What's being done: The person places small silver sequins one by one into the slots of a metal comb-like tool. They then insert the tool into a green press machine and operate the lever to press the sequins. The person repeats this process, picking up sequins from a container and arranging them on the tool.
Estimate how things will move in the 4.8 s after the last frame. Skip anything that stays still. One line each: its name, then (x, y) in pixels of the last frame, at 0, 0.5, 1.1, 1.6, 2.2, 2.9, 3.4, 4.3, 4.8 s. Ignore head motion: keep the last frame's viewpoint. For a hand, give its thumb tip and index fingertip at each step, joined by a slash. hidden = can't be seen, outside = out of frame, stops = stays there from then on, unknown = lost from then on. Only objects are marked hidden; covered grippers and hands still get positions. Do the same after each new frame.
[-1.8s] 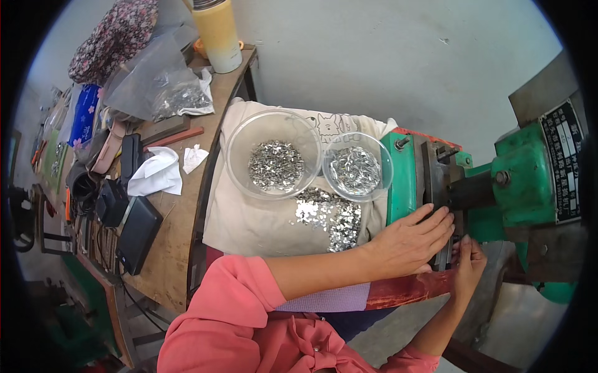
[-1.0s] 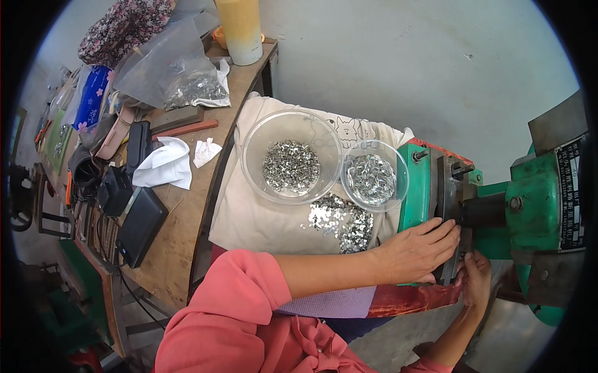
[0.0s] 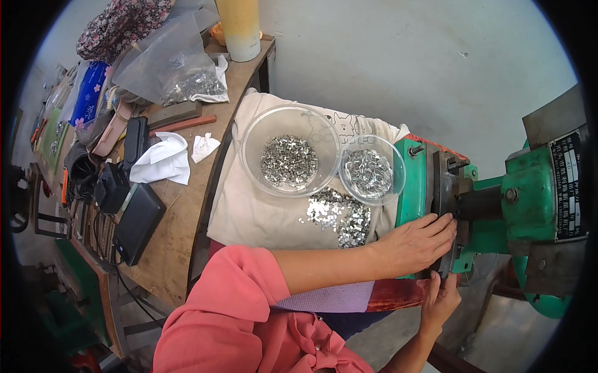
slotted comb-like metal bar: (447, 259) (451, 287) (410, 227) (340, 134) (310, 241) (287, 277) stops
flat dark metal strip: hidden (452, 308) (422, 238) (357, 154) (356, 281) (359, 284) hidden hidden hidden
left hand: (431, 255)/(450, 232) (443, 290)/(455, 259) (394, 229)/(390, 227) (324, 143)/(330, 127) (283, 236)/(295, 241) (276, 279)/(273, 273) (270, 283)/(268, 272) (269, 252)/(265, 246) (269, 251)/(264, 247)
right hand: (433, 272)/(438, 278) (448, 321)/(446, 313) (432, 255)/(428, 232) (375, 156)/(374, 144) (375, 282)/(376, 282) (374, 288)/(381, 293) (310, 265)/(312, 258) (305, 259)/(306, 253) (308, 260)/(310, 251)

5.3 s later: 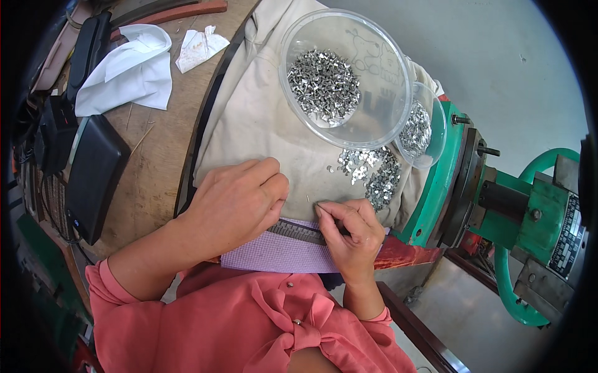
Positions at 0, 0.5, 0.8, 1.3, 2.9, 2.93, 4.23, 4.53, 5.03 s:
left hand: (275, 202)/(272, 197) (274, 202)/(271, 197) (275, 202)/(272, 197) (288, 201)/(286, 197) (276, 197)/(278, 191) (275, 198)/(278, 192) (303, 202)/(338, 168) (285, 215)/(307, 199) (297, 187)/(305, 178)
right hand: (318, 212)/(324, 206) (306, 206)/(312, 199) (330, 211)/(334, 207) (322, 215)/(327, 211) (300, 246)/(307, 230) (302, 246)/(310, 231) (352, 216)/(364, 200) (336, 205)/(346, 179) (340, 201)/(347, 192)

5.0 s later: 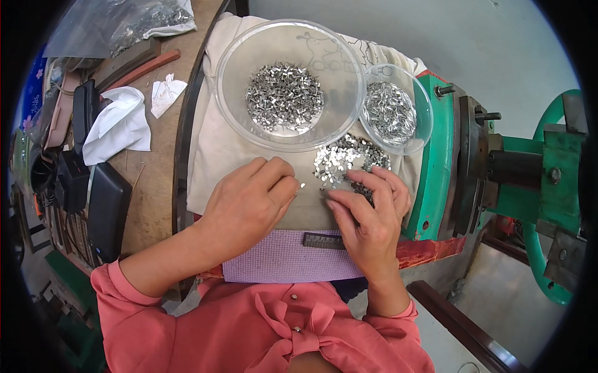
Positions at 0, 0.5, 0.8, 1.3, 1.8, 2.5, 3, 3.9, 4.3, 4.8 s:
slotted comb-like metal bar: (324, 242) (324, 242) (324, 242) (324, 242) (320, 241) (310, 247) (313, 240) (333, 243) (328, 241) (334, 242)
left hand: (284, 199)/(288, 188) (279, 201)/(284, 192) (288, 201)/(289, 195) (286, 225)/(284, 221) (307, 247)/(305, 239) (288, 258)/(289, 244) (296, 250)/(299, 234) (311, 248)/(308, 242) (314, 248)/(311, 240) (313, 248)/(312, 238)
right hand: (332, 205)/(335, 195) (325, 231)/(331, 225) (321, 243)/(324, 236) (311, 195)/(311, 188) (324, 247)/(327, 240) (319, 238)/(321, 232) (323, 251)/(326, 244) (338, 195)/(344, 190) (330, 247)/(336, 241) (339, 191)/(341, 183)

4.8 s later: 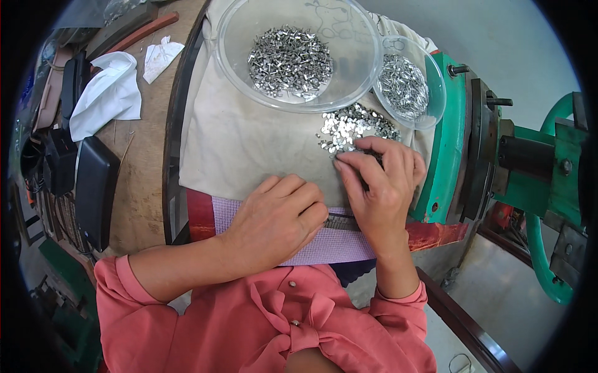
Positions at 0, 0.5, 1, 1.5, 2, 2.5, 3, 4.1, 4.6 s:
slotted comb-like metal bar: (338, 222) (326, 220) (326, 220) (326, 220) (326, 220) (326, 220) (325, 220) (334, 222) (339, 223)
left hand: (316, 227)/(315, 217) (305, 187)/(305, 174) (330, 157)/(327, 147) (292, 184)/(294, 175) (286, 180)/(295, 170) (291, 186)/(291, 181) (302, 217)/(300, 211) (306, 227)/(304, 218) (310, 237)/(310, 227)
right hand: (345, 166)/(348, 157) (338, 185)/(338, 178) (347, 210)/(357, 206) (348, 195)/(354, 187) (337, 174)/(341, 167) (345, 229)/(351, 223) (336, 231)/(343, 224) (333, 161)/(337, 154) (336, 170)/(340, 166)

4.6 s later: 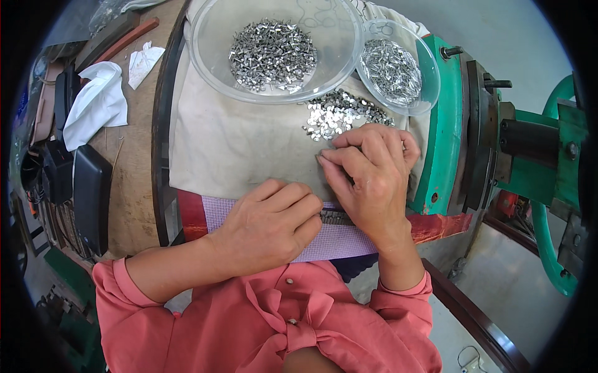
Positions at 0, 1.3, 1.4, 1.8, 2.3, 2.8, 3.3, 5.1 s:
slotted comb-like metal bar: (334, 217) (325, 216) (325, 216) (326, 216) (315, 214) (322, 215) stops
left hand: (304, 233)/(304, 222) (296, 228)/(300, 210) (299, 227)/(301, 211) (301, 226)/(299, 213) (296, 228)/(299, 210) (307, 226)/(305, 212) (293, 220)/(291, 211) (303, 226)/(307, 213)
right hand: (328, 162)/(332, 158) (335, 168)/(340, 159) (335, 170)/(342, 162) (338, 185)/(345, 179) (317, 227)/(326, 215) (334, 222)/(340, 214) (334, 158)/(338, 149) (335, 216)/(342, 208)

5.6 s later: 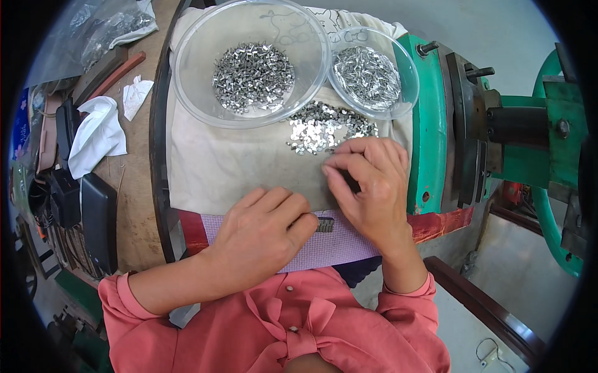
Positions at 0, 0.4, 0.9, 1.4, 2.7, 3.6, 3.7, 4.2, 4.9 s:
slotted comb-like metal bar: (323, 225) (326, 224) (320, 225) (312, 227) (322, 228) (320, 228) (320, 227) (319, 228) (308, 229)
left hand: (301, 235)/(305, 223) (309, 239)/(312, 230) (301, 240)/(305, 221) (294, 241)/(296, 225) (311, 239)/(311, 231) (310, 236)/(310, 230) (309, 236)/(309, 229) (309, 237)/(310, 230) (292, 247)/(297, 222)
right hand: (331, 171)/(335, 164) (331, 179)/(332, 172) (347, 199)/(351, 193) (331, 178)/(333, 171) (334, 205)/(338, 198) (332, 201)/(333, 195) (332, 201)/(333, 195) (330, 234)/(333, 228) (329, 237)/(329, 228)

